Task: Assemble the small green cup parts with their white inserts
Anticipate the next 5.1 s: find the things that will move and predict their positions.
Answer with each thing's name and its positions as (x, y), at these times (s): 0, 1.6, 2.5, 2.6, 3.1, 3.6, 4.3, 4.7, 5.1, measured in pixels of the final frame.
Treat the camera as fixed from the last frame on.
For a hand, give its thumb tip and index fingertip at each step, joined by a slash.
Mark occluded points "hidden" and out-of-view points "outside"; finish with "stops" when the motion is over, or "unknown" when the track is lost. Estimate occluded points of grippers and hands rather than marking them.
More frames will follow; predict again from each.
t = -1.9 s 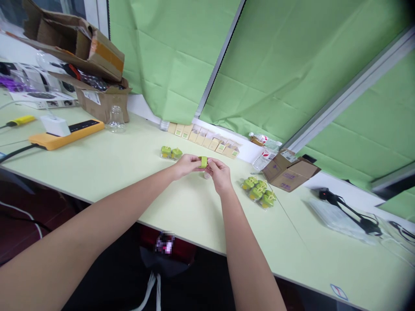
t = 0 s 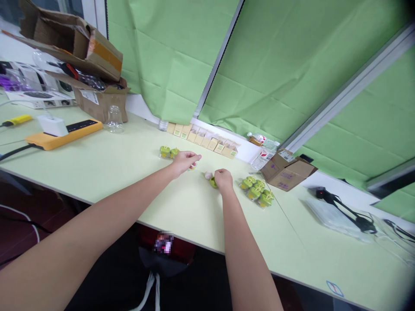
small green cup lid: (213, 182) (215, 185) (215, 185) (215, 185) (206, 182) (205, 173) (199, 166) (198, 171) (198, 171)
left hand: (204, 157)/(198, 160) (204, 159)/(200, 163) (206, 169)/(204, 170) (206, 176)/(206, 175) (208, 191)/(209, 182) (205, 179)/(209, 170) (198, 171)/(207, 163) (197, 174)/(206, 170) (197, 174)/(206, 172)
right hand: (216, 174)/(215, 173) (224, 165)/(218, 164) (220, 165)/(218, 168) (219, 167)/(217, 169) (215, 169)/(213, 169) (224, 162)/(220, 164) (204, 167)/(199, 168) (204, 171)/(200, 173) (203, 172)/(199, 174)

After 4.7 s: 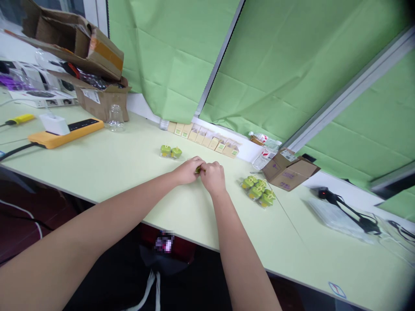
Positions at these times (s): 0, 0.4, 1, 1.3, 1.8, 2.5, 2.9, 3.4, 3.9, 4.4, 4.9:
small green cup lid: (198, 170) (199, 170) (199, 166) (199, 169) (199, 168) (205, 163) (205, 162) (204, 156) stops
left hand: (198, 173)/(207, 169) (197, 173)/(207, 171) (197, 171)/(206, 166) (198, 172)/(206, 168) (198, 172)/(208, 166) (203, 169)/(210, 158) (205, 169)/(211, 159) (208, 159)/(206, 157) (208, 156)/(206, 159) stops
right hand: (205, 171)/(200, 172) (204, 171)/(200, 174) (202, 168)/(199, 166) (203, 169)/(198, 170) (203, 169)/(198, 172) (203, 162)/(206, 162) stops

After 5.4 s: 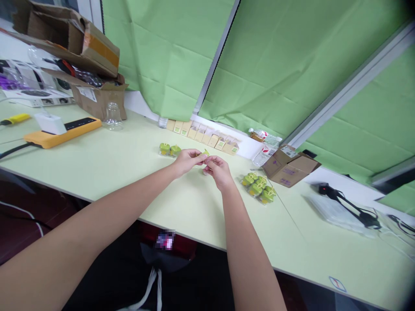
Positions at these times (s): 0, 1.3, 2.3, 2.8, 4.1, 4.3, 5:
small white insert: (206, 172) (207, 167) (210, 159) (210, 162) (206, 156) stops
left hand: (208, 156)/(205, 158) (200, 163)/(205, 152) (198, 163)/(205, 155) (205, 165)/(205, 154) (200, 150)/(199, 153) stops
right hand: (205, 160)/(207, 161) (206, 169)/(207, 165) (212, 160)/(211, 154) (211, 163)/(209, 158) (207, 153)/(209, 154) stops

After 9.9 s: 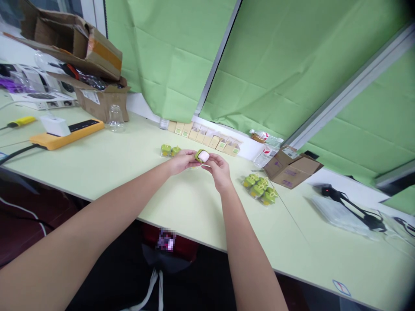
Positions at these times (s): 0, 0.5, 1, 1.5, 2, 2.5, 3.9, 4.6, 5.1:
small green cup lid: (200, 156) (200, 156) (201, 157) (201, 156) (201, 157) (201, 158) (209, 168) (206, 164) (201, 168)
small white insert: (204, 155) (204, 156) (205, 157) (205, 155) (205, 157) (204, 158) (207, 171) (203, 170) hidden
small clear cup base with yellow spot: hidden hidden hidden hidden hidden hidden (194, 165) (201, 172) (199, 173)
left hand: (202, 157)/(201, 155) (202, 157)/(202, 156) (202, 159)/(203, 157) (203, 158)/(203, 156) (204, 160)/(203, 158) (204, 159)/(202, 158) (200, 162)/(201, 154) (202, 178)/(205, 162) (203, 179)/(203, 169)
right hand: (207, 159)/(208, 155) (206, 161)/(208, 155) (208, 158)/(208, 156) (208, 158)/(208, 156) (210, 161)/(208, 156) (207, 162)/(208, 157) (210, 163)/(213, 165) (210, 159)/(211, 161) (204, 162)/(205, 164)

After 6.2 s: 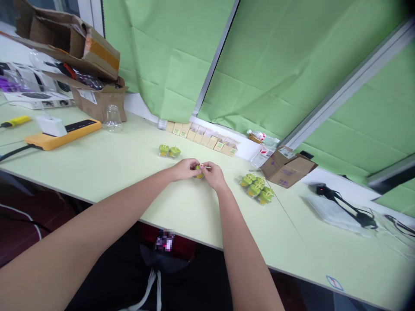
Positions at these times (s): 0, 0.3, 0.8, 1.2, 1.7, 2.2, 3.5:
small green cup lid: (199, 168) (199, 168) (227, 175) (238, 181) (245, 181) stops
small clear cup base with yellow spot: (199, 175) (199, 175) (226, 180) (237, 185) (243, 187) (243, 187) hidden
right hand: (201, 167)/(200, 168) (203, 167)/(202, 168) (233, 174)/(232, 173) (244, 181)/(246, 179) (226, 173)/(229, 167) (227, 175)/(231, 174) (241, 191)/(241, 196)

